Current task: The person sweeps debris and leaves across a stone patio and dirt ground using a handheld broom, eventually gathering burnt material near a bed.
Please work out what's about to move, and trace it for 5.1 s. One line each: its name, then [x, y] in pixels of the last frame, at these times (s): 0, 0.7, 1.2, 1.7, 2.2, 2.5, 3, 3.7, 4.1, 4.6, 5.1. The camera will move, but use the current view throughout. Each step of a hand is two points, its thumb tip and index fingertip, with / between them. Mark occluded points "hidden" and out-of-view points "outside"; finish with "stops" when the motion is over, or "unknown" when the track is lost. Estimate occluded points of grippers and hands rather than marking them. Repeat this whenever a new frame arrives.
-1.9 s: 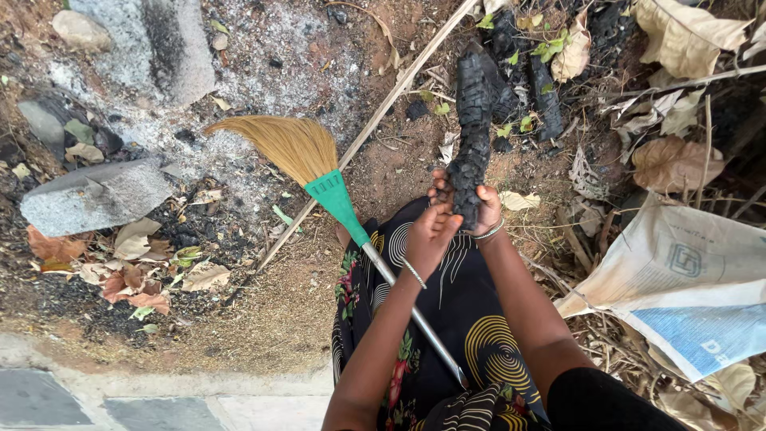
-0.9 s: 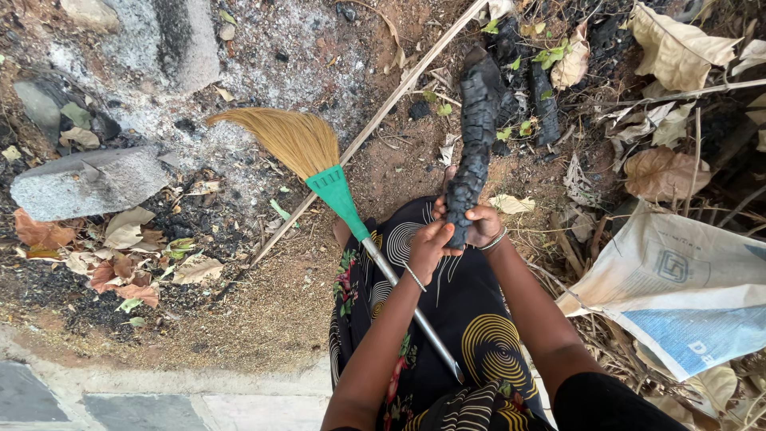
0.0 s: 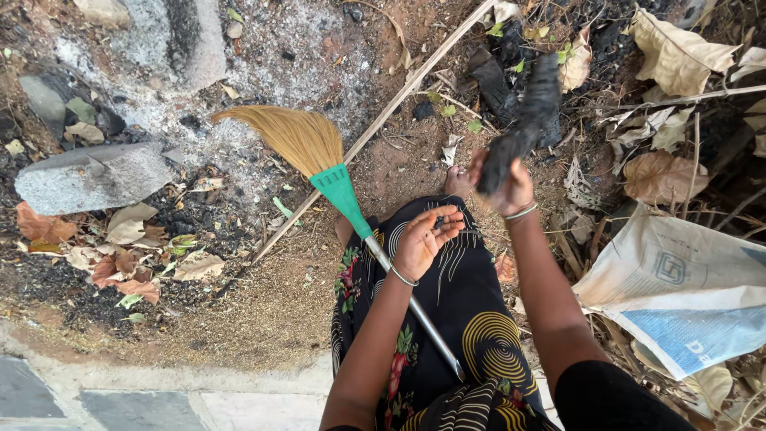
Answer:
grass broom with green collar and metal handle: [353, 215] [353, 215] [350, 207] [293, 248] [245, 305] [121, 415] outside outside outside outside outside
charred black log: [527, 123] [516, 112] [516, 112] hidden hidden hidden hidden hidden hidden hidden hidden
left hand: [431, 214]/[452, 210] [398, 233]/[404, 220] [406, 265]/[405, 276] [316, 381]/[320, 390] outside outside outside outside outside outside outside
right hand: [518, 162]/[479, 154] [442, 213]/[423, 201] unknown

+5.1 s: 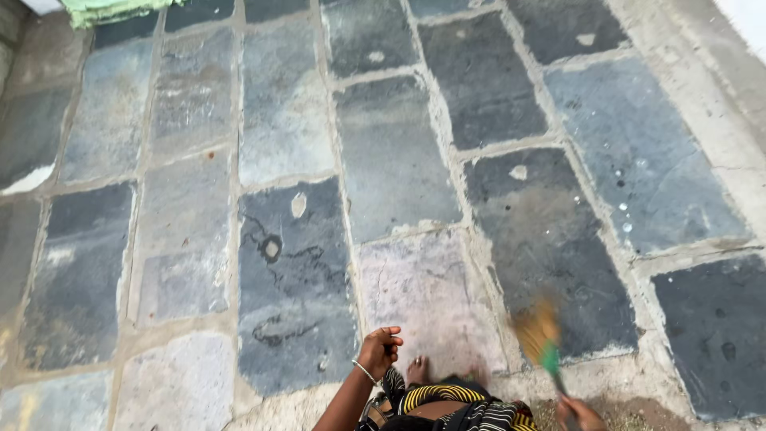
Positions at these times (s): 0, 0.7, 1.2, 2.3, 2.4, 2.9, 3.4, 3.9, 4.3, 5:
grass broom with green collar and metal handle: [552, 364] [653, 270] [474, 118] outside outside outside outside outside outside outside
left hand: [391, 336]/[398, 327] [442, 254]/[451, 249] [407, 148]/[410, 145] outside outside outside outside outside outside outside
right hand: [569, 384]/[566, 388] [608, 263]/[604, 267] [493, 147]/[499, 151] outside outside outside outside outside outside outside

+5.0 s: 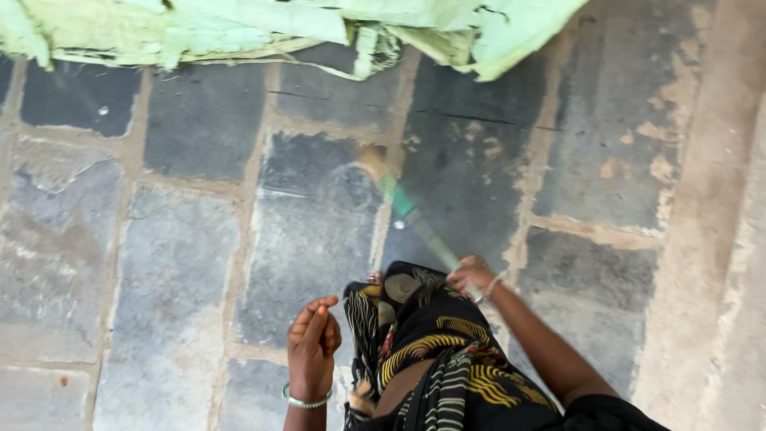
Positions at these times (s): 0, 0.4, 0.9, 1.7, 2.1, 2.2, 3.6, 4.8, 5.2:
grass broom with green collar and metal handle: [405, 206] [501, 211] [571, 188] [584, 109] [662, 44] outside outside outside outside
left hand: [322, 309]/[335, 301] [452, 280]/[466, 275] [566, 234]/[581, 234] outside outside outside outside outside outside
right hand: [447, 272]/[450, 268] [548, 249]/[542, 247] [611, 265]/[605, 252] [617, 161]/[614, 156] [699, 78]/[695, 81] [753, 35]/[748, 42] outside outside outside

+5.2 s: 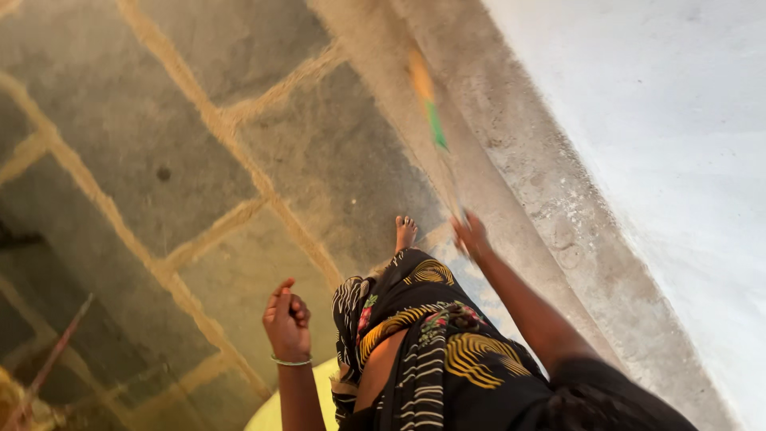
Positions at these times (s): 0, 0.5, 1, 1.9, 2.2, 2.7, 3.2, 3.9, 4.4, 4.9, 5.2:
grass broom with green collar and metal handle: [438, 134] [561, 229] [404, 13] outside [420, 97] outside [473, 68] outside outside outside outside
left hand: [286, 291]/[291, 282] [332, 167]/[339, 167] [303, 129]/[312, 129] [246, 109]/[256, 107] [228, 99]/[240, 97] [204, 92]/[215, 90] [199, 23]/[209, 20] outside outside outside outside
right hand: [453, 223]/[457, 217] [482, 214]/[480, 216] [417, 116]/[430, 103] [349, 89]/[365, 84] [398, 155]/[398, 160] [295, 27]/[308, 26] [454, 83]/[458, 85] outside outside outside outside

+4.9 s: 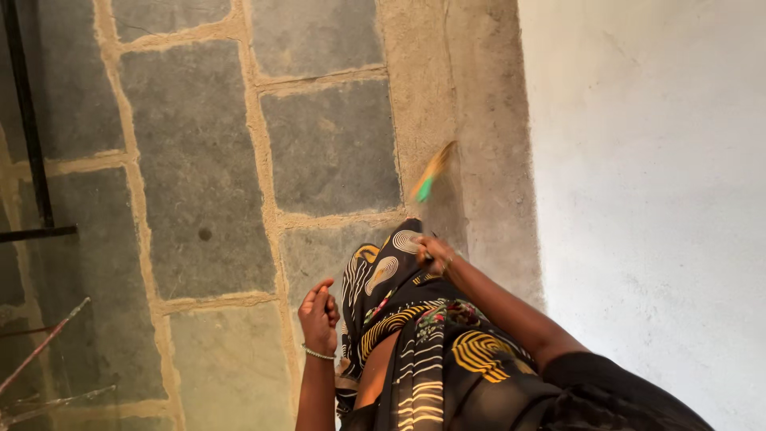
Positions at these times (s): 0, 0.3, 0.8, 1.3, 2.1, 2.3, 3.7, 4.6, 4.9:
grass broom with green collar and metal handle: [424, 194] [392, 118] [504, 252] outside outside outside outside [370, 259] [338, 139]
left hand: [325, 289]/[331, 281] [323, 293]/[329, 287] [303, 218]/[310, 213] [345, 81]/[351, 82] [345, 61]/[351, 62] [343, 54]/[348, 55] [339, 147]/[341, 141] [371, 286]/[369, 278] [374, 275]/[373, 268]
right hand: [415, 234]/[420, 243] [407, 165]/[412, 169] [513, 239]/[515, 242] outside outside outside outside/[338, 3] [415, 189]/[413, 191] [380, 112]/[382, 113]

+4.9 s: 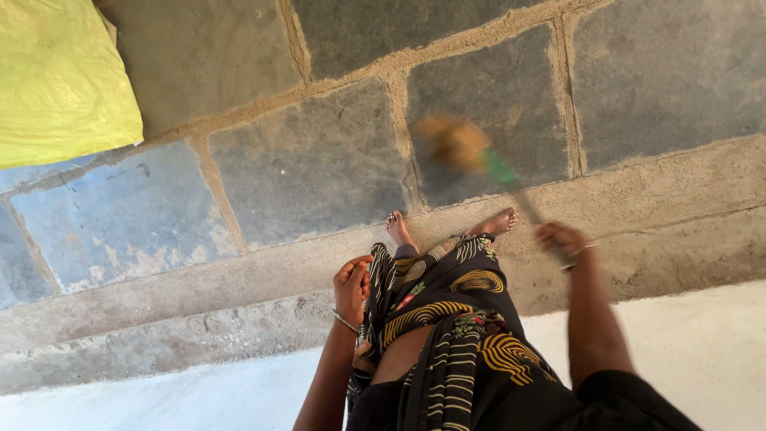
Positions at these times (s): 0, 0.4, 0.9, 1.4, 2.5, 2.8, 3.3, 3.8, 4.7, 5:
grass broom with green collar and metal handle: [505, 175] [526, 178] [541, 152] [305, 263] [214, 233] [255, 92] outside [115, 29] outside outside
left hand: [364, 263]/[371, 258] [370, 258]/[377, 254] [337, 272]/[345, 266] [302, 294]/[309, 288] [245, 296]/[251, 288] [228, 254]/[235, 248] [160, 176]/[169, 171] [59, 111]/[67, 106] outside outside
right hand: [540, 225]/[538, 225] [540, 269]/[533, 270] [511, 226]/[511, 224] [348, 281]/[351, 282] [273, 246]/[277, 240] [305, 128]/[309, 131] [285, 50]/[291, 48] [164, 46]/[168, 46] outside outside

